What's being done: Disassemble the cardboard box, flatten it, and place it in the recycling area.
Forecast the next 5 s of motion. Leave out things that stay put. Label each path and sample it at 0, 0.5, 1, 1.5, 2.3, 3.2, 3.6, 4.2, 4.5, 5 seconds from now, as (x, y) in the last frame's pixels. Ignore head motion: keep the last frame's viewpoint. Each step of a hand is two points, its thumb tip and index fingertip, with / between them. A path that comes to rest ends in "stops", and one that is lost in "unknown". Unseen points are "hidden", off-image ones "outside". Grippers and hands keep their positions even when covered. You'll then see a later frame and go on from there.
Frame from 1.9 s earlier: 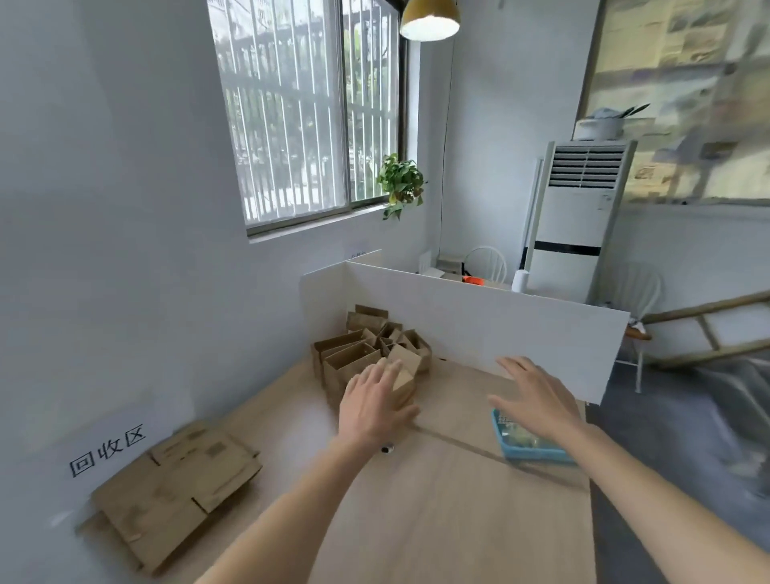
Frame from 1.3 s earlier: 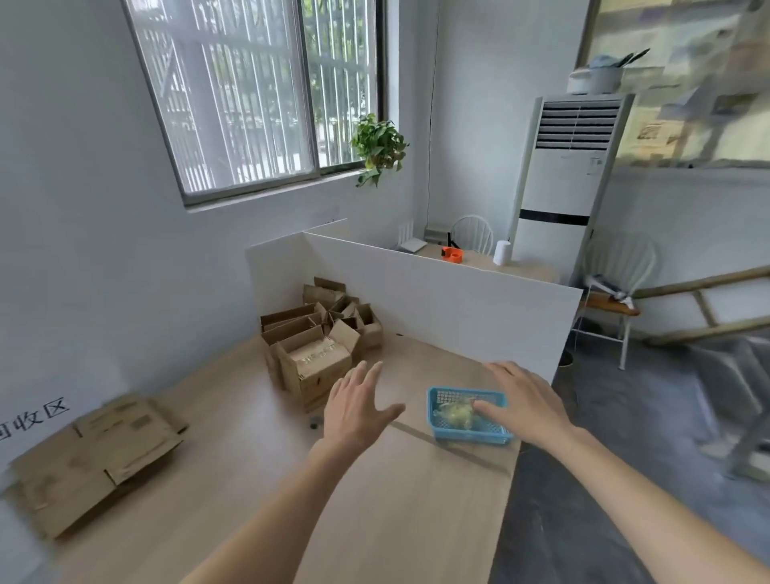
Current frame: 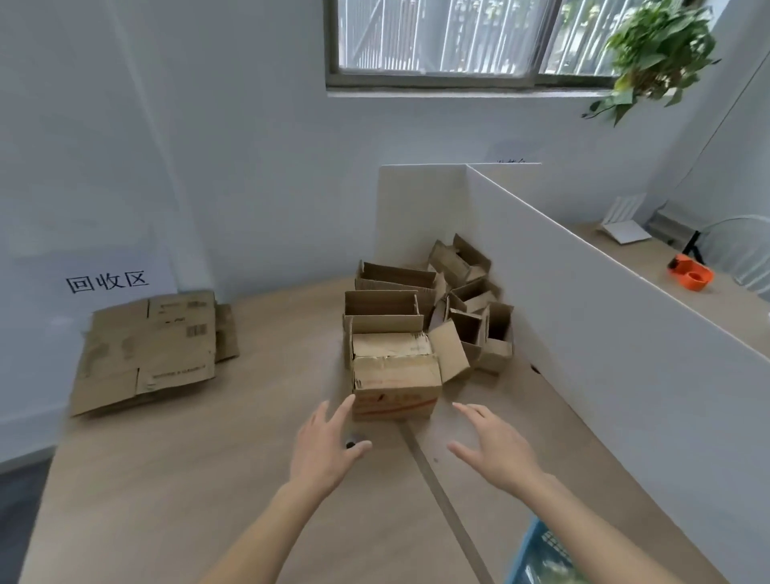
cardboard box with red print: (396, 373) (396, 373) (413, 391) (426, 458) outside outside outside outside outside outside
left hand: (371, 438)/(350, 390) (387, 402)/(367, 367) (387, 405)/(369, 367) (432, 523)/(353, 432) outside outside outside outside outside outside
right hand: (448, 439)/(456, 399) (426, 401)/(429, 368) (442, 393)/(443, 369) (460, 527)/(472, 411) outside/(465, 561) outside outside outside outside outside

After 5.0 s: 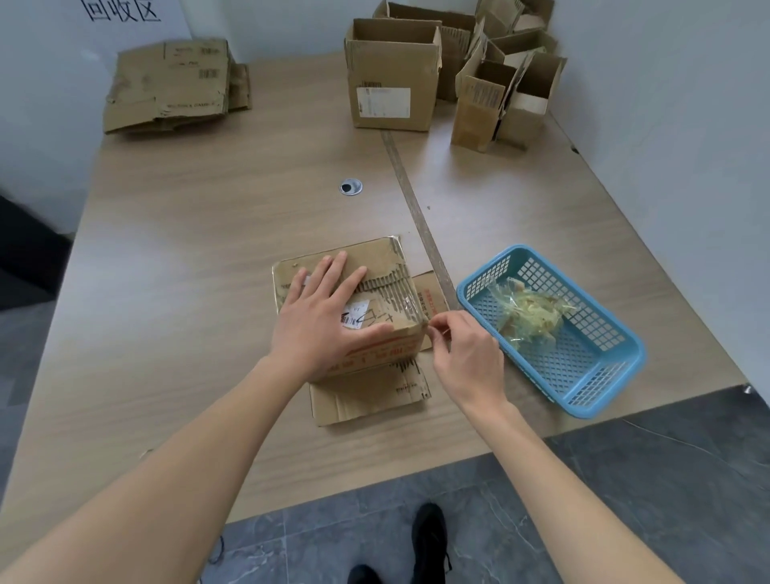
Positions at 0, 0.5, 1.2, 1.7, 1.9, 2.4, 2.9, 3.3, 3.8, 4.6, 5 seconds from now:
cardboard box with red print: (353, 315) (355, 326) (362, 328) stops
small strip of clear tape: (421, 320) (426, 302) (422, 274) (423, 287) (423, 284) (453, 198) (512, 323) hidden hidden hidden hidden
left hand: (390, 322)/(361, 261) (393, 344)/(373, 273) (393, 355)/(375, 273) (394, 355)/(377, 272) (394, 355)/(378, 275) (393, 361)/(380, 283) (393, 357)/(381, 283) (394, 357)/(381, 282) (395, 360)/(380, 282) (395, 358)/(381, 277) (395, 359)/(381, 275)
right hand: (431, 327)/(434, 325) (441, 290)/(440, 298) (422, 260)/(429, 261) (420, 301)/(418, 267) (418, 297)/(426, 290) (461, 180)/(473, 182) (512, 337)/(516, 342) (508, 324)/(505, 302) (426, 325)/(426, 286) (431, 307)/(427, 283) (427, 309)/(427, 313)

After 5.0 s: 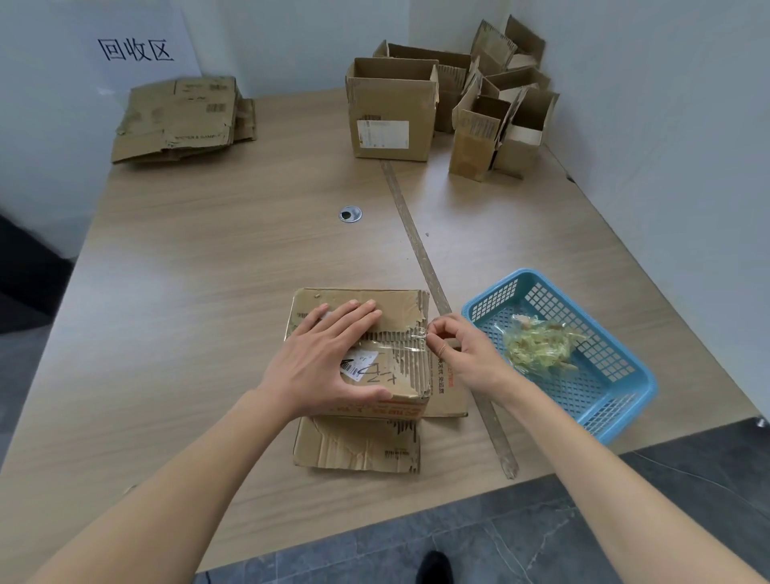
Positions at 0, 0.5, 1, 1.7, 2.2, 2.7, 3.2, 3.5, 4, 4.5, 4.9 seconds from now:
cardboard box with red print: (360, 359) (360, 361) (343, 389) (377, 434) (348, 402) (348, 389) (351, 372) (346, 370) stops
long crumpled strip of clear tape: (411, 342) (386, 302) (369, 361) (382, 351) (406, 325) (437, 328) (422, 329) (422, 329) (427, 338) (425, 327) (425, 327)
left hand: (391, 390)/(378, 303) (390, 399)/(366, 293) (341, 355)/(277, 316) (386, 390)/(340, 333) (368, 346)/(344, 301) (415, 405)/(357, 305) (417, 399)/(376, 300) (418, 392)/(378, 303) (417, 394)/(379, 307) (419, 391)/(380, 305) (410, 404)/(383, 307)
right hand: (425, 338)/(425, 342) (390, 291)/(386, 288) (387, 368)/(396, 367) (382, 387)/(388, 336) (412, 315)/(410, 317) (437, 314)/(436, 315) (456, 356)/(460, 340) (409, 366)/(428, 366) (438, 353)/(439, 363) (428, 394)/(433, 361) (414, 397)/(429, 380)

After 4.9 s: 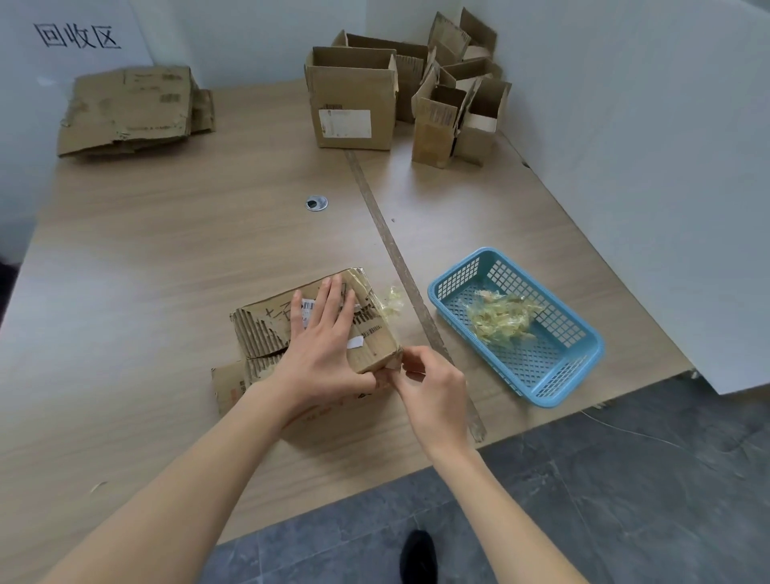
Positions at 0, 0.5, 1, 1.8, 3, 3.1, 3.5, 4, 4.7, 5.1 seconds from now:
cardboard box with red print: (315, 346) (317, 346) (316, 347) (318, 342) (321, 338) (321, 336) (320, 333) (325, 333) (325, 337) (302, 338)
long crumpled strip of clear tape: (391, 302) (391, 302) (399, 312) (398, 298) (390, 314) (391, 311) (391, 302) (399, 303) (402, 317) (381, 325)
left hand: (380, 375)/(350, 285) (378, 374)/(351, 286) (379, 376)/(352, 287) (386, 365)/(366, 293) (379, 376)/(366, 302) (378, 374)/(365, 301) (376, 369)/(362, 298) (382, 371)/(370, 301) (385, 374)/(373, 301) (402, 344)/(366, 304)
right hand: (384, 369)/(398, 352) (381, 346)/(399, 337) (404, 334)/(405, 340) (409, 362)/(400, 331) (393, 321)/(397, 313) (391, 318)/(396, 313) (391, 303)/(392, 298) (411, 310)/(397, 310) (404, 337)/(403, 339) (390, 353)/(381, 349)

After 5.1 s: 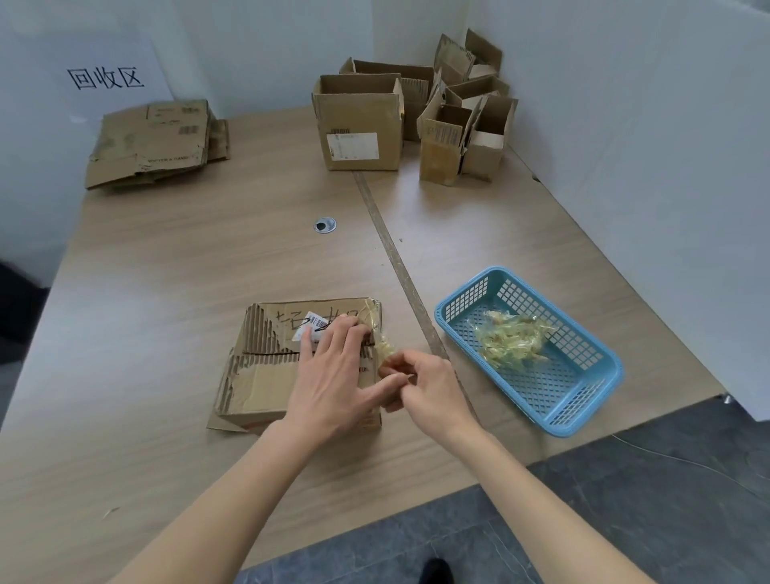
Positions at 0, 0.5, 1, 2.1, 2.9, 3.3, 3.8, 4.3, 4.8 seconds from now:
cardboard box with red print: (303, 367) (305, 363) (303, 362) (319, 368) (319, 367) (319, 367) (324, 370) (325, 390) (326, 377)
long crumpled strip of clear tape: (384, 352) (411, 293) (378, 310) (427, 328) (517, 333) hidden hidden hidden hidden
left hand: (404, 372)/(369, 330) (383, 389)/(373, 338) (382, 393)/(374, 341) (377, 398)/(393, 340) (377, 400)/(391, 339) (379, 399)/(392, 339) (287, 357)/(254, 318) (291, 387)/(253, 371) (316, 346)/(264, 347)
right hand: (394, 380)/(383, 377) (426, 287)/(426, 292) (382, 339)/(378, 311) (436, 334)/(436, 334) (518, 363)/(527, 324) (529, 348)/(530, 300) (349, 375)/(366, 307) (385, 336)/(392, 298) (335, 346)/(391, 307)

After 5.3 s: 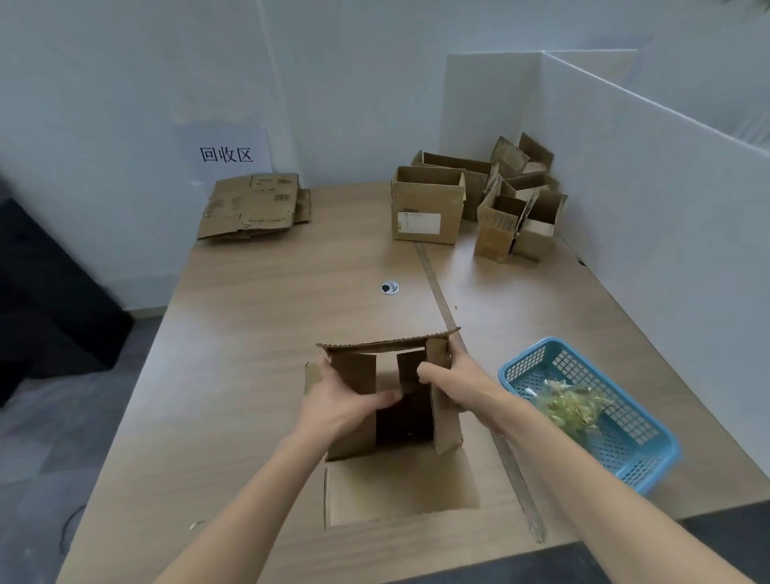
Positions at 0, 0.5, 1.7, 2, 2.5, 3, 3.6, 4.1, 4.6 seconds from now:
cardboard box with red print: (391, 415) (403, 392) (407, 388) (384, 375) (379, 388) (391, 400) (404, 440) (412, 475) (407, 452)
left hand: (396, 390)/(341, 359) (328, 390)/(318, 333) (383, 430)/(342, 376) (291, 364)/(337, 366) (329, 408)/(330, 406) (303, 402)/(316, 349) (365, 509)/(356, 435) (386, 526)/(394, 483) (408, 464)/(389, 424)
right hand: (421, 367)/(423, 348) (468, 364)/(449, 326) (439, 419)/(458, 365) (499, 327)/(444, 351) (385, 382)/(434, 294) (432, 321)/(410, 324) (482, 420)/(440, 394) (475, 546)/(449, 485) (422, 457)/(424, 415)

